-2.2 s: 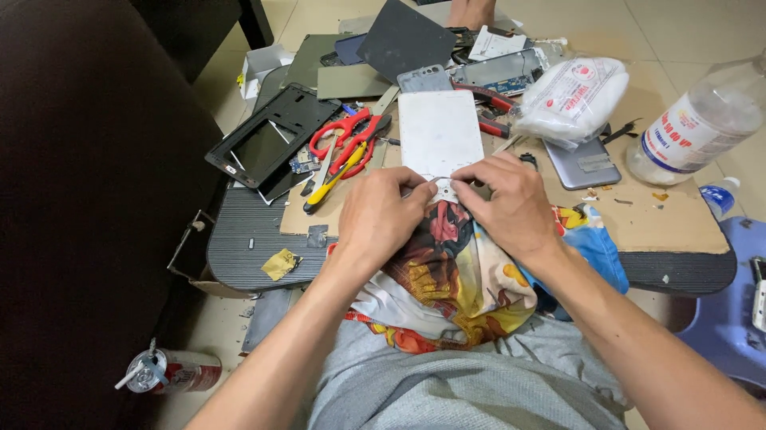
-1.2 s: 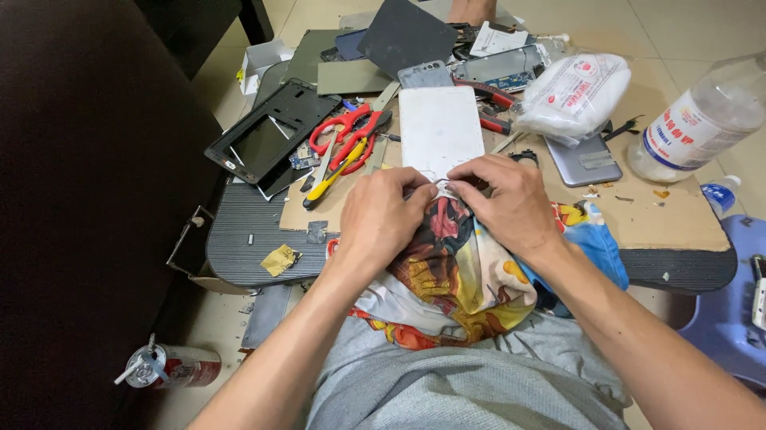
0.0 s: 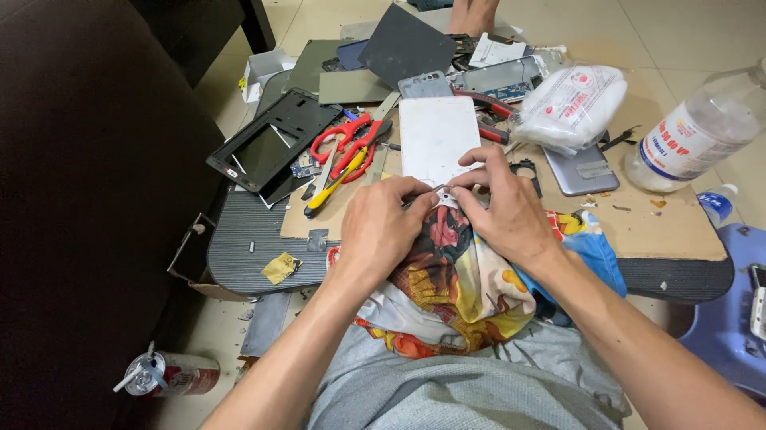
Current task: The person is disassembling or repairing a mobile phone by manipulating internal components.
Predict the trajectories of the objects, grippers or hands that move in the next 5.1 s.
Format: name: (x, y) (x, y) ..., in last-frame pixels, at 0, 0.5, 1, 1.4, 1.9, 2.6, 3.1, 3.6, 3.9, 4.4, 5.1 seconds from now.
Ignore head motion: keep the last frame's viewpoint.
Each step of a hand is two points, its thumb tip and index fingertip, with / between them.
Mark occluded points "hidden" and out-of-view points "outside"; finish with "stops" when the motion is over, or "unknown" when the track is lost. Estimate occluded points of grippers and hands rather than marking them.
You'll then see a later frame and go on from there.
left hand: (427, 200)/(432, 196) (426, 201)/(430, 201) (429, 202)/(426, 209) (428, 204)/(425, 211) (426, 199)/(427, 204) (425, 200)/(423, 206) (429, 198)/(430, 200) (430, 195)/(431, 197) (429, 205)/(427, 198) (432, 202)/(433, 203) (428, 204)/(426, 205)
right hand: (460, 193)/(467, 164) (461, 187)/(465, 164) (460, 181)/(452, 174) stops

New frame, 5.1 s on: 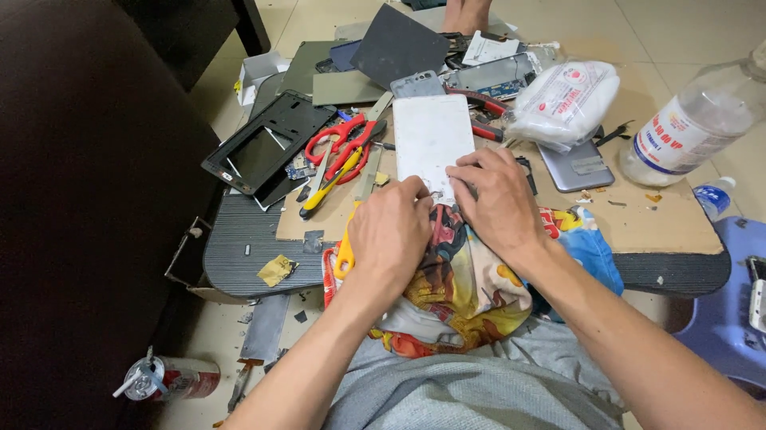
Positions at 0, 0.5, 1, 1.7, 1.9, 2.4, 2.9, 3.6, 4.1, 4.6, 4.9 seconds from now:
right hand: (454, 178)/(445, 173) (455, 178)/(446, 174) (455, 177)/(447, 173) (454, 179)/(445, 174) (455, 178)/(446, 172) (444, 188)/(444, 175) (448, 187)/(447, 181) (442, 186)/(447, 183) (442, 187)/(447, 183) (460, 176)/(456, 163) (457, 179)/(453, 172)

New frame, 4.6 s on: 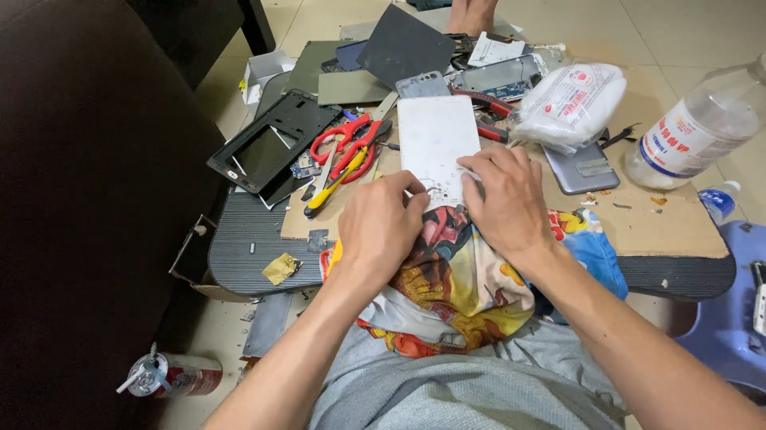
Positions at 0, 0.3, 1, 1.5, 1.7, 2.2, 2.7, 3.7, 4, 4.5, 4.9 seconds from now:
left hand: (420, 201)/(420, 197) (425, 200)/(425, 199) (434, 205)/(435, 195) (434, 205)/(429, 203) (429, 205)/(427, 205) (425, 200)/(426, 202) (426, 193)/(427, 196) (427, 196)/(430, 194) (422, 199)/(422, 197) (422, 199)/(424, 197) (424, 202)/(425, 202)

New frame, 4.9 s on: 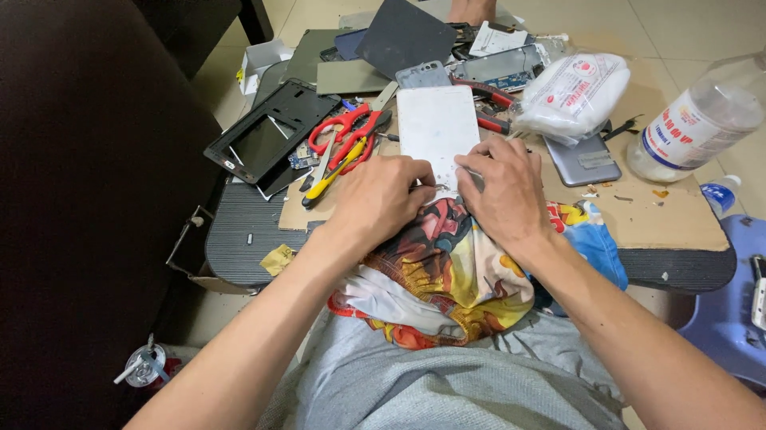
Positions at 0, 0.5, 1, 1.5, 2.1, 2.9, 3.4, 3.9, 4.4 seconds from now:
left hand: (422, 193)/(424, 193) (424, 195)/(427, 195) (429, 199)/(430, 197) (432, 206)/(429, 201) (429, 188)/(428, 195) (429, 202)/(427, 197) (425, 199)/(427, 195) stops
right hand: (459, 171)/(454, 165) (459, 170)/(452, 165) (458, 171)/(453, 165) (458, 170)/(453, 165) (458, 172)/(452, 167) (460, 170)/(452, 165) (461, 171)/(453, 166) (472, 167)/(468, 149) (462, 195)/(469, 200)

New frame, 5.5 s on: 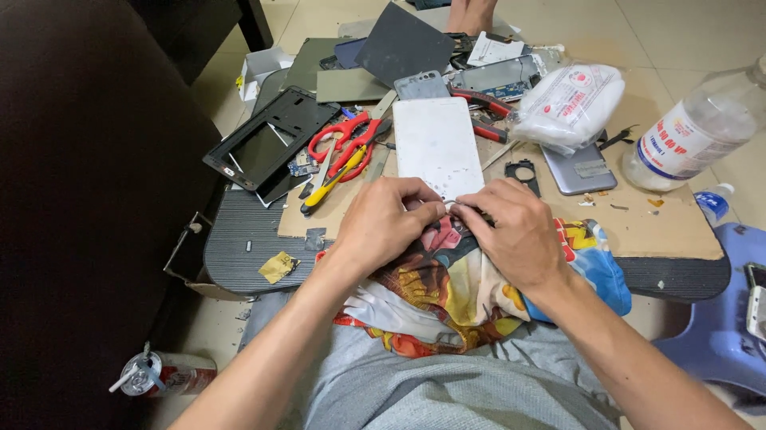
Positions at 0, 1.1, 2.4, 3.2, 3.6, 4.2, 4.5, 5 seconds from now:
thin curved dark wire piece: (446, 202) (429, 188) (448, 201) stops
left hand: (436, 210)/(438, 207) (420, 195)/(418, 194) (437, 213)/(436, 204) (439, 211)/(436, 202) (436, 212)/(435, 204) stops
right hand: (458, 204)/(460, 202) (463, 199)/(459, 194) (461, 199)/(458, 198) (470, 206)/(477, 169) (469, 208)/(481, 170) (466, 204)/(482, 174) stops

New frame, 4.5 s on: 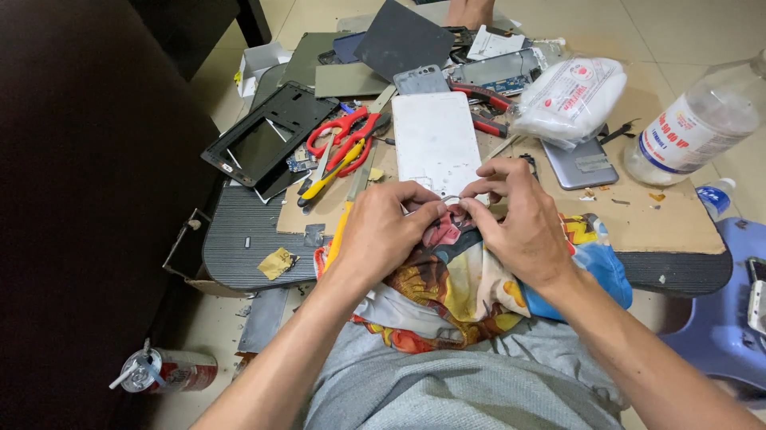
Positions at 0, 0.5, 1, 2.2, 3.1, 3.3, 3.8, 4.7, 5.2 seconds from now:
thin curved dark wire piece: (449, 197) (449, 194) (429, 182) (424, 180) (424, 182) (425, 183) (421, 178) (415, 171) (422, 179)
left hand: (435, 211)/(436, 206) (436, 211)/(437, 205) (416, 193)/(414, 191) (410, 191)/(408, 197) (409, 189)/(409, 189) (408, 192)/(406, 191) (405, 188)/(405, 187) (400, 184)/(403, 179) (404, 188)/(407, 183)
right hand: (465, 201)/(482, 172) (465, 200)/(483, 173) (450, 201)/(462, 163) (441, 204)/(457, 174) (447, 208)/(455, 176) (445, 209)/(455, 177) (442, 209)/(457, 177) (435, 184)/(428, 181) (452, 172)/(449, 170)

